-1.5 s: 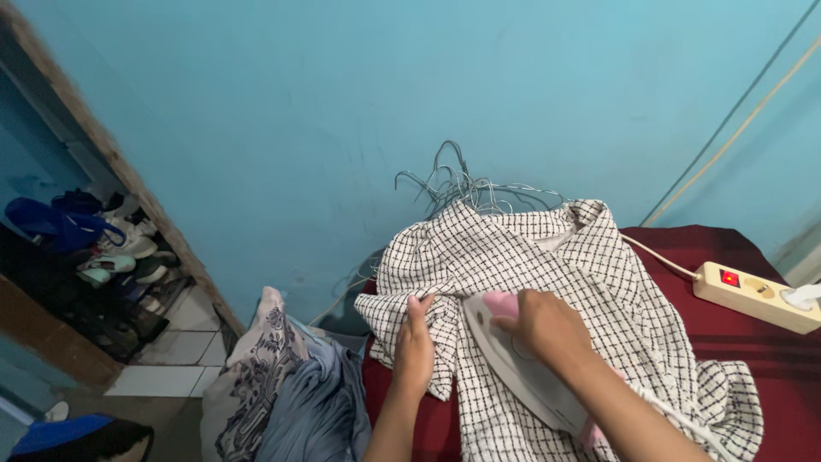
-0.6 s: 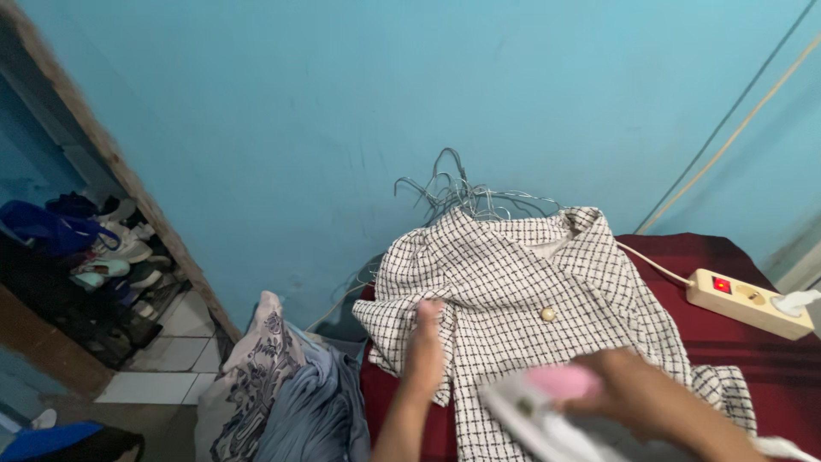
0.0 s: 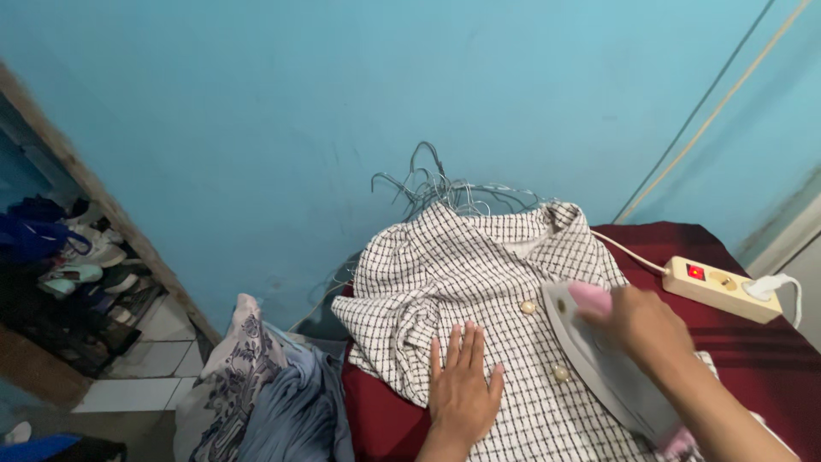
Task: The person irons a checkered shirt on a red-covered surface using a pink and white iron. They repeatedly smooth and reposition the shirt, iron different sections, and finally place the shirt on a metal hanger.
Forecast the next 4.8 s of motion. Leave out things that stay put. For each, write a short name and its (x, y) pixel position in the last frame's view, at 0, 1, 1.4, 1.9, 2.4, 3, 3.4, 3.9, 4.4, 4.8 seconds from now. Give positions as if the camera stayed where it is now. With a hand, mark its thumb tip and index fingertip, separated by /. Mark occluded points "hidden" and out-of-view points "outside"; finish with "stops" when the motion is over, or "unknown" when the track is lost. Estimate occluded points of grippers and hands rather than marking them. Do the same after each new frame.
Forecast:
pink and white iron: (609, 362) (744, 289) (744, 295) stops
black and white checkered shirt: (516, 327) (516, 327) (516, 327) (516, 327) (524, 332) (524, 359) (521, 365) (516, 362) (500, 355) (493, 348)
left hand: (501, 365)/(476, 328) (499, 368)/(474, 327) (496, 365)/(470, 325) (494, 365)/(469, 326) (496, 367)/(473, 330) (447, 308)/(463, 310) (474, 337)/(472, 311) (448, 321)/(440, 328) (445, 297)/(434, 293) (445, 301)/(435, 300)
right hand: (580, 318)/(614, 309) (776, 301)/(762, 305) (765, 312)/(761, 318) (653, 299)/(667, 285) (585, 305)/(594, 297) (566, 404)/(558, 385) (590, 322)/(581, 299) (561, 297)/(551, 281) (484, 265)/(495, 239) (481, 267)/(480, 259)

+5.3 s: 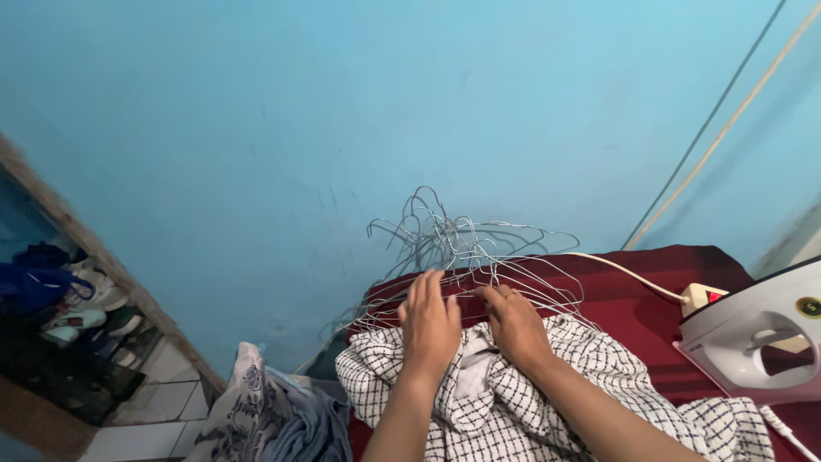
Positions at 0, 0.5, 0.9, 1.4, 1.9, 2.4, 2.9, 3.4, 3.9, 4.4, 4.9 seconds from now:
left hand: (451, 297)/(437, 273) (465, 286)/(452, 260) (460, 296)/(445, 268) (460, 302)/(445, 274) (464, 306)/(444, 276) (487, 254)/(480, 259) (486, 255)/(480, 249) (480, 244)/(480, 244) (479, 241)/(478, 244) (476, 248)/(479, 243) (467, 253)/(466, 243)
right hand: (490, 309)/(480, 291) (488, 297)/(484, 281) (488, 262)/(490, 251) (532, 266)/(517, 250) (550, 267)/(551, 258) (501, 277)/(508, 263) (495, 261)/(500, 251) (487, 258)/(485, 264) (487, 254)/(488, 253) (490, 264)/(485, 272) (492, 264)/(489, 266)

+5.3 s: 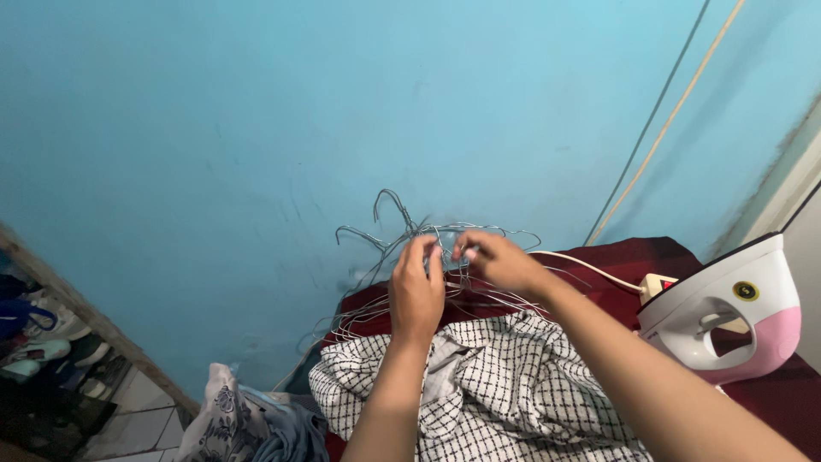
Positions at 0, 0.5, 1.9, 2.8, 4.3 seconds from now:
metal wire hanger: (472, 272) (517, 233) (478, 257) (452, 263) (462, 254)
left hand: (434, 250)/(429, 241) (418, 288)/(408, 266) (439, 300)/(445, 303) (440, 321)/(464, 295) (486, 277)/(480, 266)
right hand: (465, 253)/(458, 257) (515, 202)/(507, 205) (475, 229)/(474, 233) (440, 243)/(440, 242) (459, 236)/(446, 232)

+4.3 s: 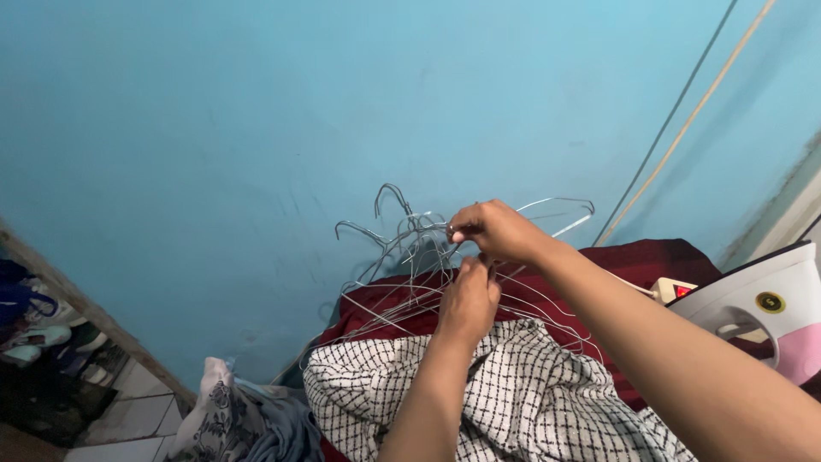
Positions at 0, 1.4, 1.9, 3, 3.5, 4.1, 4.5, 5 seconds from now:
black and white checkered shirt: (498, 395) (498, 395) (498, 395) (498, 383) (518, 384) (521, 389) (512, 397) (501, 393)
metal wire hanger: (468, 257) (441, 283) (494, 275) (522, 233) (524, 273) (529, 292) (478, 312) (482, 298)
left hand: (493, 282)/(487, 270) (440, 238)/(440, 227) (436, 325)/(426, 321) (406, 274)/(405, 264) (354, 291)/(368, 278) (367, 287)/(375, 272) (415, 288)/(421, 282) (403, 286)/(397, 278)
right hand: (465, 238)/(451, 233) (484, 235)/(458, 205) (501, 230)/(491, 246) (531, 207)/(525, 225) (532, 247)/(539, 256) (537, 260)/(544, 267) (467, 280)/(476, 287) (513, 271)/(538, 236)

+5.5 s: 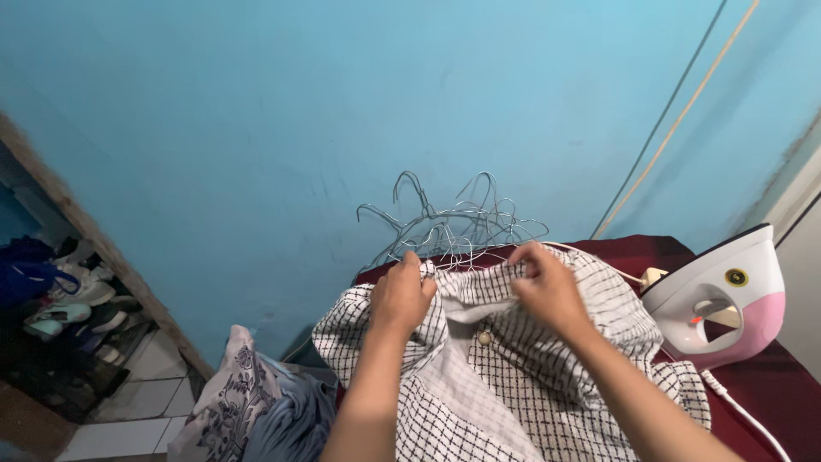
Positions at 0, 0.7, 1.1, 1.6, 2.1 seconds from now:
black and white checkered shirt: (503, 359) (500, 345) (541, 309) (512, 247) (501, 226)
metal wire hanger: (488, 272) (493, 233) (537, 162) (512, 84) (495, 43)
left hand: (429, 279)/(413, 266) (414, 237)/(411, 218) (435, 211)/(368, 153) (474, 232)/(426, 176) (303, 232)/(235, 238)
right hand: (517, 287)/(510, 272) (512, 211)/(518, 213) (543, 121)/(550, 138) (522, 19)/(532, 38) outside

